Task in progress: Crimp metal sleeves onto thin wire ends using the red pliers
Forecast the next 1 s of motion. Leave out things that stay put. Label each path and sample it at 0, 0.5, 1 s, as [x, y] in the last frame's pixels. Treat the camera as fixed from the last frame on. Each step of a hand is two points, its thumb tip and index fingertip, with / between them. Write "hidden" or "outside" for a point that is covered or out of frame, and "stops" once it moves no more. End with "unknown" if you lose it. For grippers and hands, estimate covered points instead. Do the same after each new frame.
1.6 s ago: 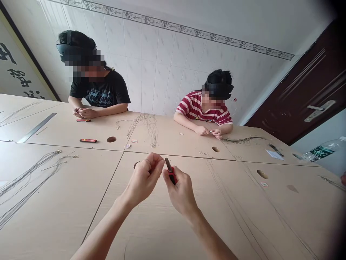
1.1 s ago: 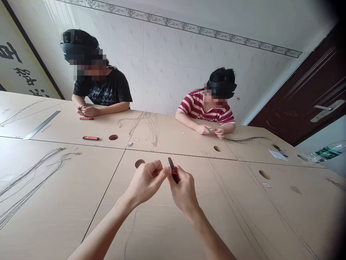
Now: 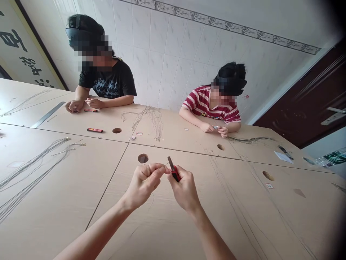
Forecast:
red and black pliers: [174, 170] [171, 173] [180, 178]
thin wire with metal sleeve: [151, 201] [147, 200] [148, 208]
left hand: [165, 167]/[169, 175] [162, 166]/[162, 169] [163, 169]/[161, 178]

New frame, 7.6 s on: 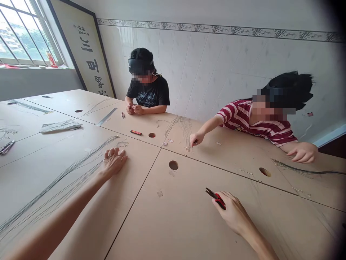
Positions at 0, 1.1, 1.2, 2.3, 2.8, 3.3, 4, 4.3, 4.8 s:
red and black pliers: [217, 198] [130, 173] [131, 175] [142, 183] [140, 151] [140, 149] stops
left hand: [126, 156]/[125, 153] [125, 157]/[134, 152] [125, 156]/[134, 150] [133, 158]/[133, 163] [134, 156]/[135, 158] [134, 155]/[134, 159] [134, 154]/[133, 158] stops
right hand: [214, 197]/[218, 205] [133, 177]/[131, 173] [134, 179]/[131, 175] [143, 187]/[138, 175] [135, 156]/[137, 156] [135, 154]/[137, 154] [135, 152]/[137, 153] stops

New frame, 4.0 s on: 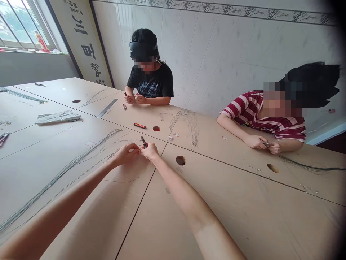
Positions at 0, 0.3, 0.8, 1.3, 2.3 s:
red and black pliers: [144, 143] [145, 142] [147, 143] [148, 143] [155, 146]
left hand: [140, 149]/[139, 153] [139, 148]/[138, 152] [140, 147]/[138, 151] [140, 148]/[139, 151] [148, 146]/[144, 151]
right hand: [140, 146]/[142, 147] [140, 146]/[142, 147] [140, 145]/[142, 147] [141, 144]/[142, 146] [148, 142]/[147, 145]

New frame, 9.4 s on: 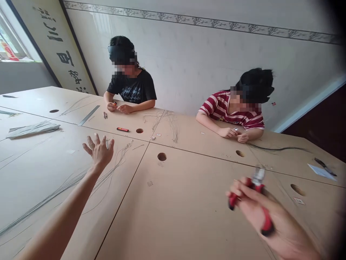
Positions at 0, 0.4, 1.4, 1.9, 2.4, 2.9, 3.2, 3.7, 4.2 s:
red and black pliers: [254, 195] [215, 177] [228, 176] [215, 171] [219, 172] [219, 171] [220, 172] [215, 177] [217, 173]
thin wire with metal sleeve: hidden [195, 200] [217, 206] [201, 203] [200, 204] [198, 204] [199, 204] [202, 205] [204, 203]
left hand: [113, 139]/[106, 137] [189, 161]/[193, 161] [209, 164]/[211, 169] [198, 162]/[202, 166] [196, 162]/[198, 169] [197, 163]/[199, 170] [194, 163]/[196, 169] [191, 165]/[200, 166] [192, 169]/[206, 165]
right hand: [243, 186]/[248, 188] [201, 168]/[203, 172] [213, 170]/[213, 171] [198, 164]/[201, 168] [202, 167]/[203, 168] [201, 167]/[203, 169] [203, 167]/[204, 168] [199, 170]/[198, 171] [204, 165]/[202, 166]

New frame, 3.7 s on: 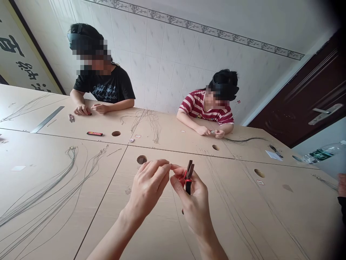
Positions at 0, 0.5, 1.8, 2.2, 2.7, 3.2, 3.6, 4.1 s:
left hand: [165, 170]/[174, 170] [168, 173]/[180, 167] [172, 168]/[174, 173] [172, 169]/[175, 174] [172, 171]/[174, 178] [170, 168]/[173, 175] stops
right hand: [172, 175]/[173, 175] [179, 168]/[178, 169] [178, 172]/[177, 172] stops

